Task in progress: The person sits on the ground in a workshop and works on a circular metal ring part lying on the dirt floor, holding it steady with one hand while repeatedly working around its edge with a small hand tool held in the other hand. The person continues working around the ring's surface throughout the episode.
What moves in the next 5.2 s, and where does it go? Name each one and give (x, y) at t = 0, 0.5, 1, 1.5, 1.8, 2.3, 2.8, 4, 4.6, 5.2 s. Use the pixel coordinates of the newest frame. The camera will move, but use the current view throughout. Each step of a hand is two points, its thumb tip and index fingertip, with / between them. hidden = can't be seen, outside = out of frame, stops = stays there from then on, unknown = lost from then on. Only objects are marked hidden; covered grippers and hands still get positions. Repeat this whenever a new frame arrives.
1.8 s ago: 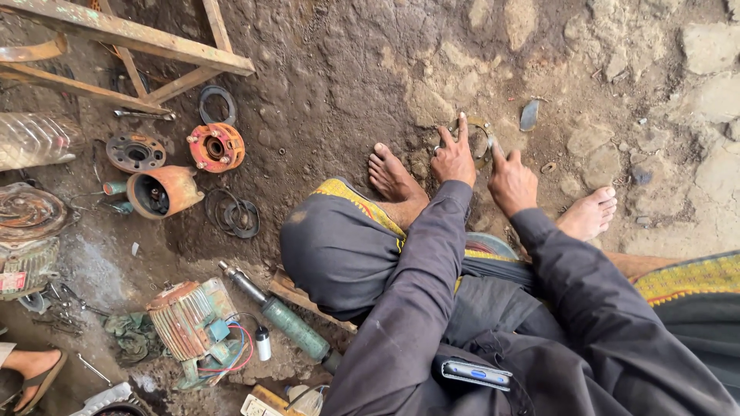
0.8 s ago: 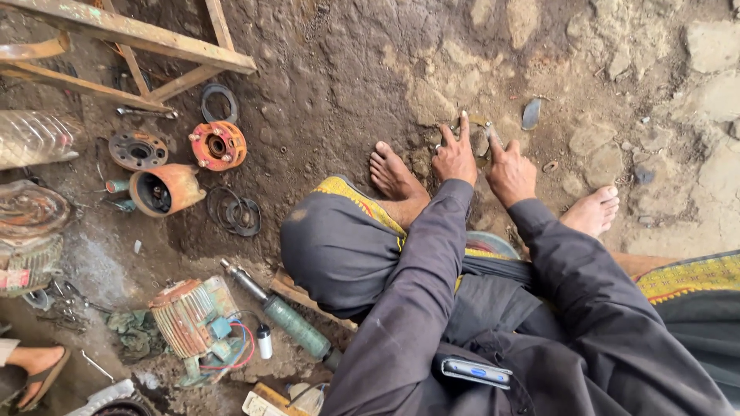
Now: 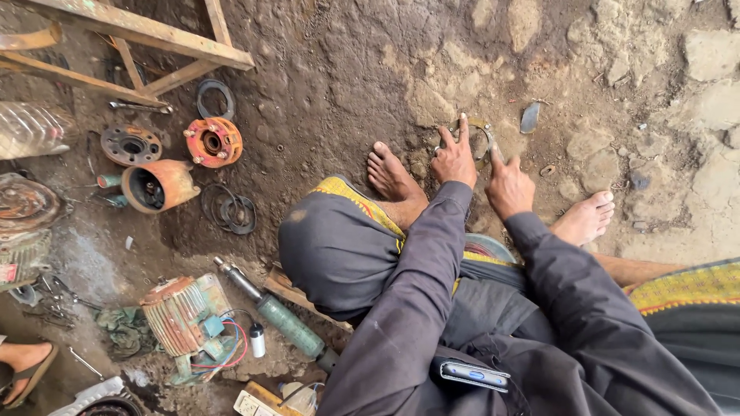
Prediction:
right hand: (498, 171)/(495, 142) (495, 174)/(493, 147) (495, 169)/(492, 142) (494, 163)/(491, 134) (491, 164)/(492, 132) (483, 162)/(489, 131) (484, 161)/(487, 135) (497, 167)/(498, 134) stops

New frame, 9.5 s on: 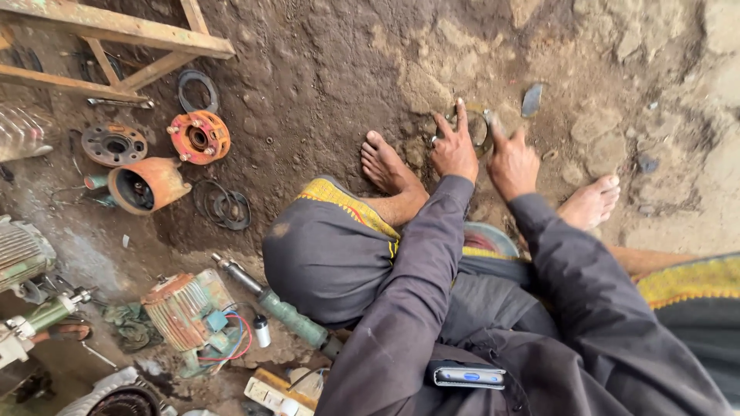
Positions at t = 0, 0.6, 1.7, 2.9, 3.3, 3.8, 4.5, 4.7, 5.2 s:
small flat metal scraper: (491, 121) (490, 120) (498, 124) (510, 143) (495, 149) (494, 145) (496, 138) (495, 133) (491, 115)
left hand: (454, 143)/(457, 89) (455, 140)/(456, 87) (453, 143)/(456, 88) (453, 141)/(445, 86) (472, 154)/(445, 89) (465, 150)/(446, 90) (464, 148)/(445, 87) (461, 147)/(445, 91) (455, 135)/(448, 86)
right hand: (502, 153)/(493, 118) (497, 151)/(489, 122) (502, 157)/(497, 125) (510, 158)/(511, 135) (495, 170)/(496, 147) (496, 164)/(496, 137) (497, 154)/(495, 127) (498, 152)/(494, 124) (499, 138)/(494, 115)

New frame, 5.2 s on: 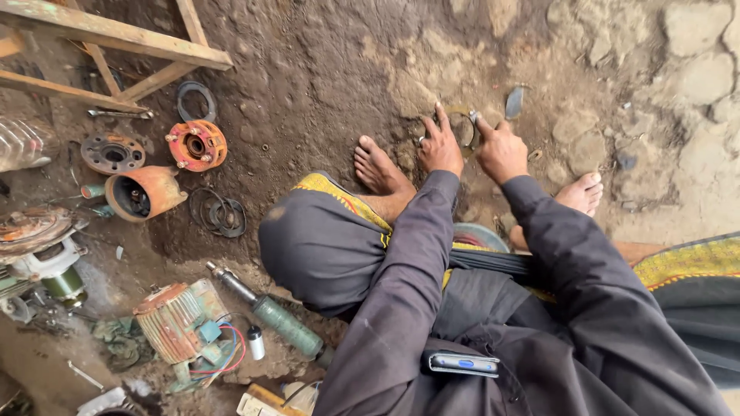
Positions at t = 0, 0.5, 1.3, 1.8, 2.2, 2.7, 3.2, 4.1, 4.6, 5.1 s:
small flat metal scraper: (476, 119) (491, 147) (476, 131) (476, 131) (475, 131) (474, 133) (473, 133) (474, 129) (473, 129) (468, 124)
left hand: (443, 139)/(435, 92) (475, 160)/(425, 96) (478, 150)/(436, 81) (475, 151)/(437, 83) (474, 149)/(444, 84) (471, 148)/(447, 85) (471, 152)/(448, 87) (474, 149)/(447, 85) (464, 153)/(448, 86) (473, 147)/(447, 86)
right hand: (485, 140)/(479, 119) (488, 159)/(492, 139) (480, 156)/(476, 132) (484, 152)/(477, 131) (481, 152)/(475, 130) (485, 158)/(476, 133) (481, 156)/(474, 133) (479, 150)/(472, 125) stops

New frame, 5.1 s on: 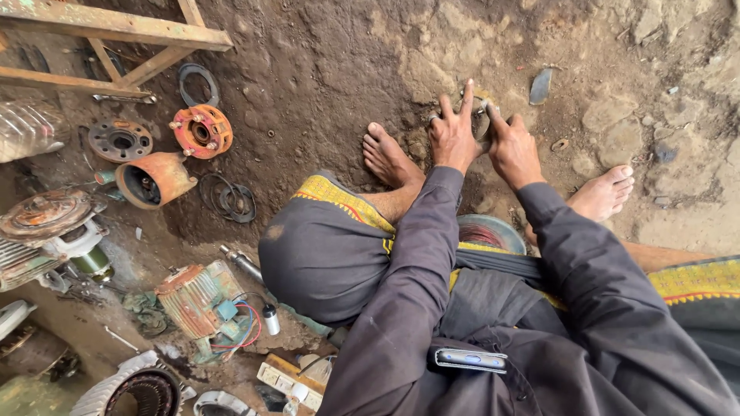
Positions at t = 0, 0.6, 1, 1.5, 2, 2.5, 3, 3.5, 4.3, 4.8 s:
small flat metal scraper: (488, 107) (493, 111) (510, 119) (495, 142) (487, 142) (488, 144) (489, 138) (490, 134) (494, 133) (461, 104)
left hand: (493, 134)/(466, 67) (495, 131)/(468, 66) (465, 156)/(483, 76) (469, 152)/(458, 76) (482, 153)/(464, 74) (487, 153)/(464, 73) (483, 148)/(467, 73) (486, 152)/(464, 73) stops
right hand: (498, 137)/(492, 109) (495, 127)/(490, 101) (513, 137)/(514, 113) (497, 163)/(496, 140) (487, 168)/(489, 142) (486, 171)/(490, 141) (486, 167)/(489, 136) (497, 160)/(488, 135) (520, 135)/(488, 131) (483, 125)/(467, 122)

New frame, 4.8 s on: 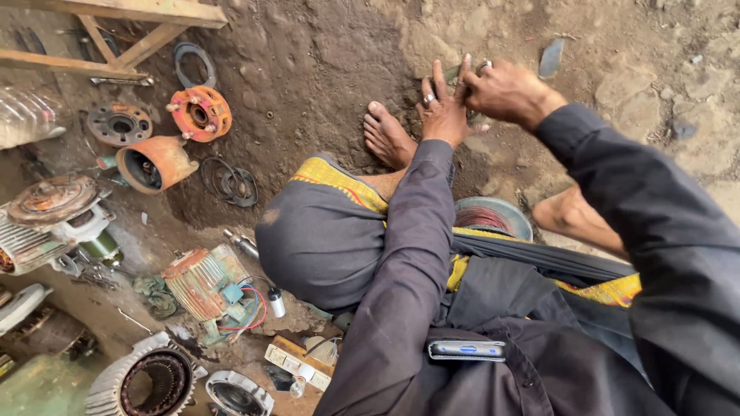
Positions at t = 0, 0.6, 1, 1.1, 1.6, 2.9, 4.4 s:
small flat metal scraper: (467, 79) (494, 105) (505, 103) (498, 106) (497, 105) (502, 117) (486, 121)
left hand: (494, 131)/(469, 44) (493, 132)/(470, 46) (494, 133)/(471, 48) (495, 132)/(471, 47) (494, 131)/(471, 48) (493, 128)/(471, 48) (468, 111)/(472, 46)
right hand: (491, 101)/(474, 98) (514, 102)/(503, 95) (523, 106)/(514, 99) (517, 108)/(509, 100) (515, 108)/(503, 100) (505, 138)/(501, 116) (493, 146)/(489, 117)

